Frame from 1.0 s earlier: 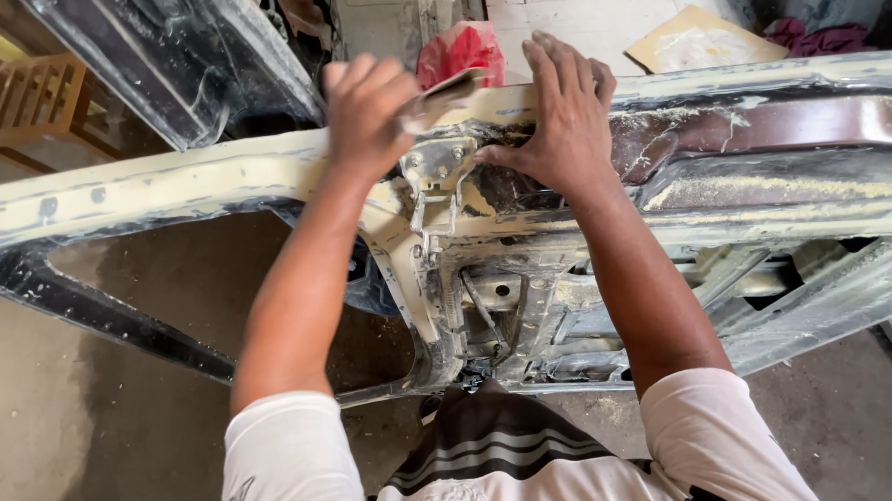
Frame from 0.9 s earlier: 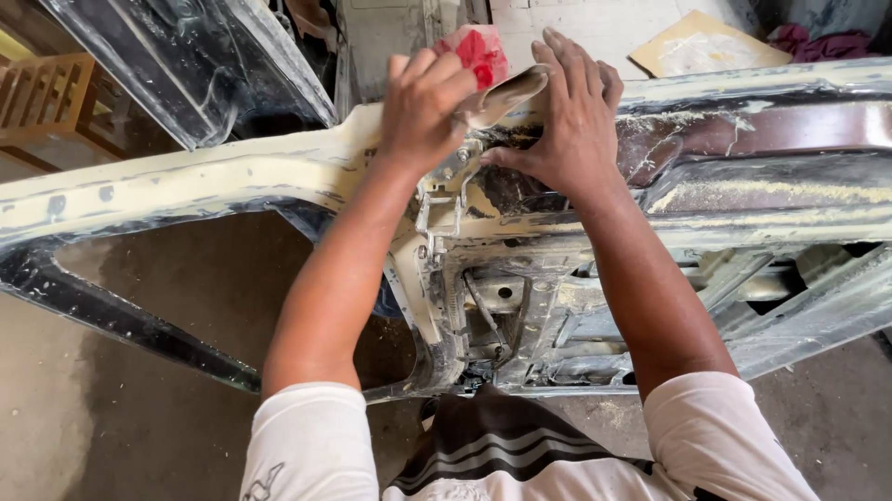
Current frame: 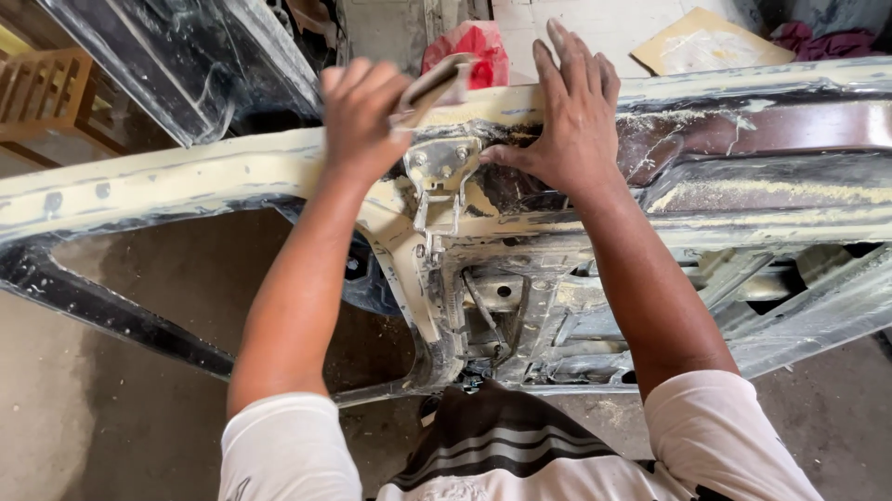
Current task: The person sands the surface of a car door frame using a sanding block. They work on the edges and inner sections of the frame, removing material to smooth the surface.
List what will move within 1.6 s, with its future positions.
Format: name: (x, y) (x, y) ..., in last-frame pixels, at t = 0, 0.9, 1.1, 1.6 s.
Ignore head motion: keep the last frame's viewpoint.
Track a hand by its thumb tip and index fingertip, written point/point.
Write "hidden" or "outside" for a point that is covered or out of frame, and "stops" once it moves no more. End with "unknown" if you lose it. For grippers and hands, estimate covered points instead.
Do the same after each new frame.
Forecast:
folded sheet of sandpaper: (429, 92) (487, 100) (425, 93) (480, 96)
left hand: (418, 89)/(409, 97) (441, 98)/(451, 97) (429, 91)/(401, 104) (459, 102)/(448, 93)

